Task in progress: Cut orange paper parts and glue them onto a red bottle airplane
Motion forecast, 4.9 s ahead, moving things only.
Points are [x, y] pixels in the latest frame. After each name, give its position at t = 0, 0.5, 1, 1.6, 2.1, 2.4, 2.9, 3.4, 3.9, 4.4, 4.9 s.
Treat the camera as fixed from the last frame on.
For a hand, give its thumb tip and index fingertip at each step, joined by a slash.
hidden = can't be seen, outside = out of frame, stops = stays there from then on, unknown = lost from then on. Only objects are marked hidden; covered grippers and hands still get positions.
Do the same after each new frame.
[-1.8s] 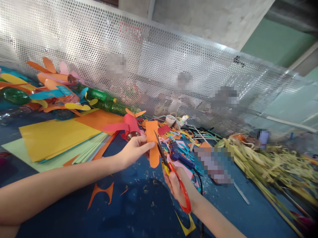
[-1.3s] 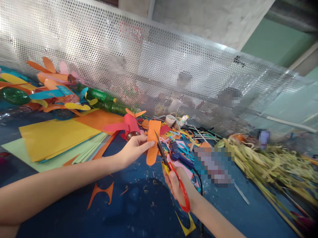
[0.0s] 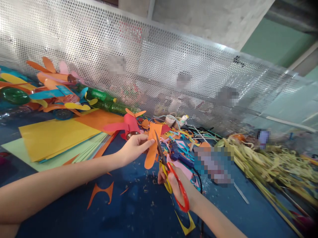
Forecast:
orange paper propeller cutout: [153, 145] [154, 149] [155, 150] [154, 150] [159, 150] [161, 152] [161, 151] [162, 151] [162, 151] [158, 152] [157, 152]
left hand: [156, 141]/[155, 149] [158, 144]/[160, 150] [158, 145]/[159, 152] [158, 144]/[159, 148] [159, 145]/[159, 149] [160, 148]/[159, 153] [161, 149]/[160, 154] [161, 148]/[161, 153] [160, 148]/[159, 153] [157, 141]/[157, 145] [157, 140]/[157, 144]

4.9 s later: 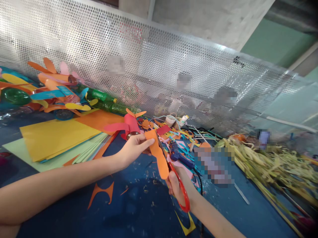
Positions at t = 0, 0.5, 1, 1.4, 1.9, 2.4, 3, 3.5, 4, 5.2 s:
orange paper propeller cutout: [158, 152] [157, 153] [156, 153] [155, 154] [156, 161] [156, 162] [157, 164] [151, 162] [146, 158] [156, 156]
left hand: [157, 141]/[157, 145] [156, 141]/[157, 144] [155, 139]/[154, 145] [154, 138]/[156, 140] [157, 143]/[159, 146] [159, 145]/[161, 147] [158, 145]/[161, 148] [158, 144]/[160, 147] [156, 142]/[156, 149] [161, 162]/[163, 153]

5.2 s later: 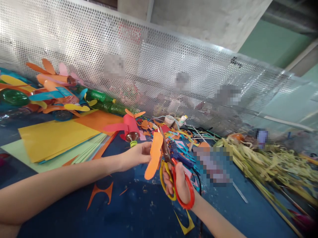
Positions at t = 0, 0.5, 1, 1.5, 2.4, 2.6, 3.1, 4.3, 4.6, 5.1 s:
orange paper propeller cutout: [155, 156] [147, 150] [144, 137] [136, 138] [140, 141] [140, 141] [140, 141] [140, 128] [142, 126] [143, 126]
left hand: [160, 161]/[162, 153] [161, 155]/[158, 151] [153, 141]/[151, 142] [151, 138]/[152, 142] [155, 143]/[157, 146] [155, 143]/[156, 147] [155, 143]/[157, 147] [151, 138]/[148, 143] [150, 138]/[149, 141] [150, 137]/[149, 140]
right hand: [175, 162]/[167, 178] [172, 168]/[166, 181] [167, 172]/[162, 180] [166, 170]/[160, 186] [167, 167]/[162, 180] [167, 167]/[161, 180] [169, 166]/[166, 183] [166, 168]/[165, 181] [164, 168]/[167, 182] [164, 168]/[168, 182]

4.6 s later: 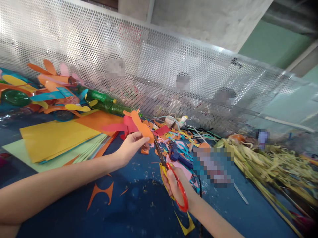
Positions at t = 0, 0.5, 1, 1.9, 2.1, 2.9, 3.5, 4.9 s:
orange paper propeller cutout: [142, 127] [143, 126] [143, 126] [148, 131] [147, 131] [147, 131] [148, 132] [151, 135]
left hand: [151, 138]/[150, 141] [150, 138]/[149, 141] [149, 134]/[148, 140] [153, 140]/[151, 147] [153, 140]/[152, 148] [153, 138]/[152, 147] [151, 135]/[151, 142] [152, 139]/[151, 147]

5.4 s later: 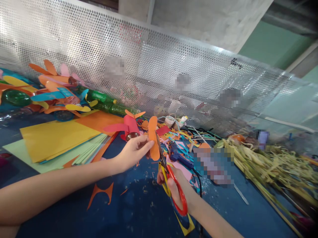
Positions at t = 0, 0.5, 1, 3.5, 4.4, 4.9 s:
left hand: [154, 142]/[153, 151] [155, 143]/[152, 152] [154, 142]/[153, 152] [156, 145]/[154, 154] [153, 141]/[151, 150] [149, 137]/[149, 142]
right hand: [169, 178]/[164, 183] [170, 176]/[165, 183] [168, 177]/[168, 185] [169, 173]/[163, 182] [165, 174]/[169, 183] [162, 176]/[168, 180]

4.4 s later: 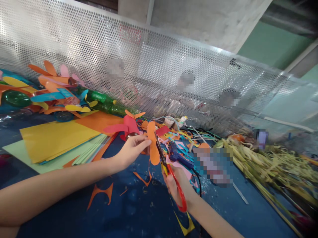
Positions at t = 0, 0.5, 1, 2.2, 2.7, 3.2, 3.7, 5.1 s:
orange paper propeller cutout: [153, 143] [148, 139] [149, 148] [139, 146] [152, 153] [148, 159] [157, 166] [155, 170]
red and yellow scissors: [167, 170] [166, 168] [163, 163] [161, 132] [156, 133] [162, 133] stops
dark blue glue gun: [181, 159] [181, 159] [181, 159] hidden hidden [176, 154] [193, 145] [174, 164]
left hand: [153, 141]/[151, 150] [149, 137]/[149, 142] [150, 146]/[148, 145] [139, 142]/[140, 143] [150, 154]/[149, 152] [152, 159]/[156, 161] [153, 170]/[158, 173] [147, 174]/[150, 177]
right hand: [165, 174]/[169, 183] [161, 176]/[167, 180] [157, 163]/[159, 170] [155, 132]/[156, 130] [156, 135]/[156, 132] [179, 160]/[178, 155] [187, 150]/[186, 149] [167, 171]/[176, 183]

